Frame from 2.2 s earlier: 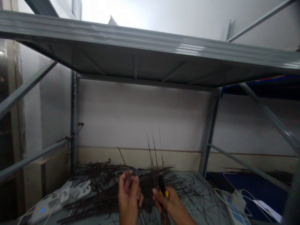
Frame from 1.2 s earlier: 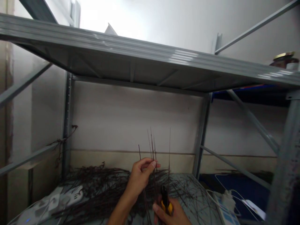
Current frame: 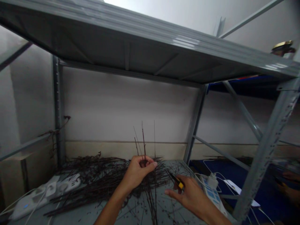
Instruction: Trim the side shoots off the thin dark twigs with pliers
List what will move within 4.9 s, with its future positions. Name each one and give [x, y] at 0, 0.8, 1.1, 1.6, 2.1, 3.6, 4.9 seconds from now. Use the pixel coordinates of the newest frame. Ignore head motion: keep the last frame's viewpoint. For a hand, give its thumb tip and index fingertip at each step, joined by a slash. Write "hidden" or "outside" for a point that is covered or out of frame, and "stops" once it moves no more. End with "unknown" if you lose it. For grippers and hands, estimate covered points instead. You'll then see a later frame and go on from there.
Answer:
black and yellow pliers: [178, 182] [173, 163] [176, 159] [169, 145] [179, 144] [170, 135] [167, 143]
small bunch of thin dark twigs: [147, 172] [151, 177] [150, 172] [153, 170] [148, 169] [146, 173] [144, 177]
left hand: [157, 163]/[155, 166] [165, 171]/[161, 174] [161, 167]/[159, 169] [163, 167]/[162, 170] [156, 160]/[159, 158] [158, 163]/[162, 165] [160, 167]/[164, 170]
right hand: [166, 189]/[174, 186] [166, 162]/[174, 165] [166, 157]/[173, 165] [158, 148]/[160, 151] [166, 149]/[171, 148] [166, 144]/[171, 139] [164, 149]/[168, 147]

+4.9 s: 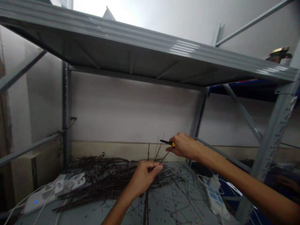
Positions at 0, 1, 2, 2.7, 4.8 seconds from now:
black and yellow pliers: [170, 144] [188, 157] [165, 165] [182, 196] hidden
small bunch of thin dark twigs: [149, 175] [152, 180] [153, 182] [148, 178] hidden
left hand: [164, 166]/[167, 169] [156, 163]/[157, 164] [161, 167]/[162, 175] [153, 161]/[153, 159] [88, 201]/[92, 191]
right hand: [167, 149]/[171, 148] [182, 159]/[185, 159] [171, 168]/[170, 166] [168, 194]/[170, 200] unknown

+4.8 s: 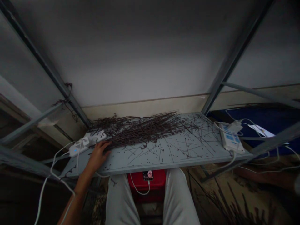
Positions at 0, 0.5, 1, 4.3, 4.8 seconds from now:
black and yellow pliers: hidden [183, 214] [149, 176] [154, 185] [148, 177]
bunch of dark twigs with side shoots: hidden hidden [124, 126] [138, 130] [140, 134]
left hand: [110, 149]/[112, 143] [107, 141]/[106, 139] [89, 147]/[88, 144] [116, 147]/[119, 144] [124, 146]/[123, 143]

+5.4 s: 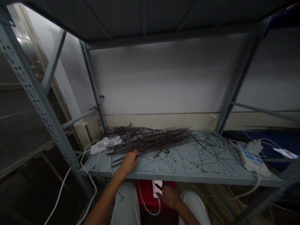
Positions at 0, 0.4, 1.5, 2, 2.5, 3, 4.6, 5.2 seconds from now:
black and yellow pliers: [160, 189] [158, 199] [155, 216] [158, 207] [158, 206] [159, 198] [158, 194] [157, 191]
bunch of dark twigs with side shoots: [155, 143] [155, 143] [144, 122] [152, 111] [142, 119] [173, 101] [166, 134] [167, 129]
left hand: [139, 158]/[139, 155] [139, 158]/[140, 157] [155, 146]/[147, 151] [161, 152]/[152, 156] [153, 154]/[146, 159] [145, 152]/[145, 157] [135, 169]/[138, 159] [138, 166]/[139, 169]
right hand: [158, 194]/[158, 188] [151, 200]/[153, 201] [153, 223]/[150, 212] [159, 214]/[155, 201] [157, 213]/[154, 200] [158, 203]/[158, 199] [157, 202]/[154, 193] [156, 198]/[158, 193]

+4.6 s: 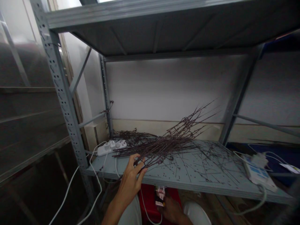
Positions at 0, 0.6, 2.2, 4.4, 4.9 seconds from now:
bunch of dark twigs with side shoots: [172, 139] [174, 134] [183, 149] [202, 142] [201, 145]
few dark twigs with side shoots: hidden hidden [179, 136] [168, 125] [175, 128]
left hand: [144, 169]/[147, 160] [147, 167]/[148, 169] [146, 172]/[146, 173] [148, 174]/[149, 181] [149, 174]/[150, 180]

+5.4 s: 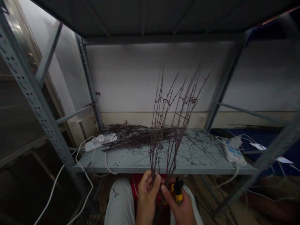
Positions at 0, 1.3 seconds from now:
black and yellow pliers: [179, 191] [219, 193]
bunch of dark twigs with side shoots: [180, 128] [192, 127]
few dark twigs with side shoots: [158, 125] [136, 140]
left hand: [159, 176]/[160, 179] [143, 146]/[142, 147]
right hand: [163, 189]/[164, 186] [201, 177]/[201, 179]

